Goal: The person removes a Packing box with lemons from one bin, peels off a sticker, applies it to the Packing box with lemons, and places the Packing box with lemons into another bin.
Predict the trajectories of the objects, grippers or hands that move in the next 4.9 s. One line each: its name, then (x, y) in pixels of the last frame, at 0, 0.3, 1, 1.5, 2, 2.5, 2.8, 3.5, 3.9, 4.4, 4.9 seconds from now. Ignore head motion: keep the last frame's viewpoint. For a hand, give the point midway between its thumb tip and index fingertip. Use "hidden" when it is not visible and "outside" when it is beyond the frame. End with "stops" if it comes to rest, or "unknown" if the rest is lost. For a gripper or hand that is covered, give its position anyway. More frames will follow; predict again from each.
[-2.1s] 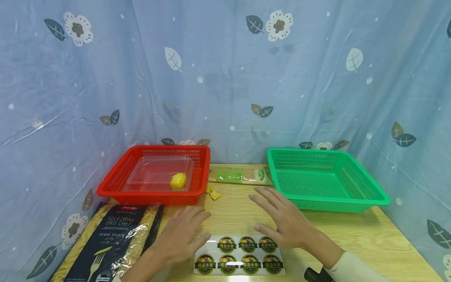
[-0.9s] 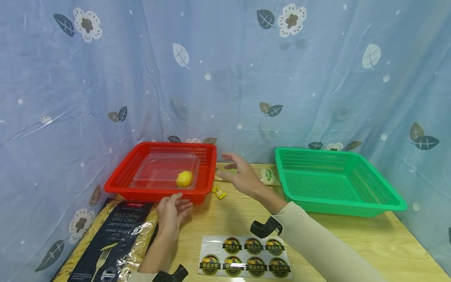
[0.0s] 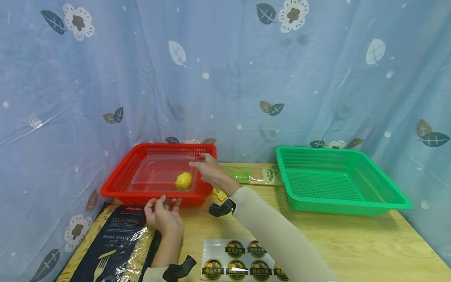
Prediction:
clear plastic box with a lemon: (165, 174) (165, 173) (166, 173) (166, 163) (168, 157) (187, 154) (198, 159) (216, 166) (232, 180) (247, 192) (249, 203)
right hand: (194, 159) (190, 168) (189, 172) (192, 160) (199, 150) (223, 146) (234, 151) (258, 160) (274, 175) (287, 188) (287, 198)

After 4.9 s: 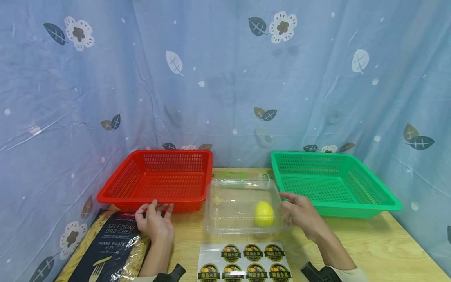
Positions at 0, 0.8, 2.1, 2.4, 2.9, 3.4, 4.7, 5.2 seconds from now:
left hand: (151, 203) (151, 203) (171, 204) (194, 212) (218, 260) (220, 265) (221, 265) (223, 262)
right hand: (281, 200) (278, 210) (275, 202) (262, 214) (233, 253) (229, 256) (235, 252) (238, 248)

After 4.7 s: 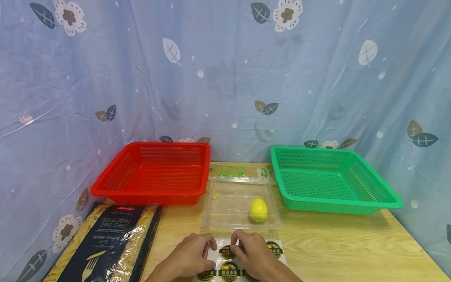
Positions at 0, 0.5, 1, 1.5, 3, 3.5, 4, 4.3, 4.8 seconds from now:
round black and gold sticker: (227, 251) (231, 247) (232, 239) (237, 222) (241, 195) stops
left hand: (217, 262) (220, 259) (226, 243) (232, 228) (235, 197) (234, 199) (232, 198) (230, 199) (209, 204)
right hand: (232, 249) (235, 246) (238, 239) (242, 220) (245, 193) (246, 196) (241, 196) (241, 195) (248, 183)

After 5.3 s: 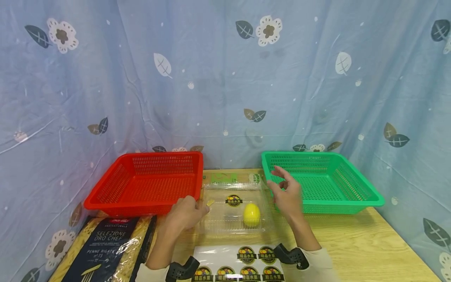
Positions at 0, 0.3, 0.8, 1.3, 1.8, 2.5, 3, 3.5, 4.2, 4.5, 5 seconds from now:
clear plastic box with a lemon: (233, 210) (233, 210) (236, 211) (237, 215) (235, 213) (236, 185) (261, 172) (292, 162) (302, 174) stops
round black and gold sticker: (233, 201) (233, 201) (236, 202) (238, 207) (234, 203) (235, 175) (258, 164) (290, 153) (303, 167) stops
left hand: (204, 216) (206, 219) (209, 222) (208, 217) (199, 212) (203, 191) (232, 175) (269, 165) (286, 172) (284, 171) (285, 176)
right hand: (273, 173) (299, 171) (333, 180) (366, 196) (369, 207) (375, 204) stops

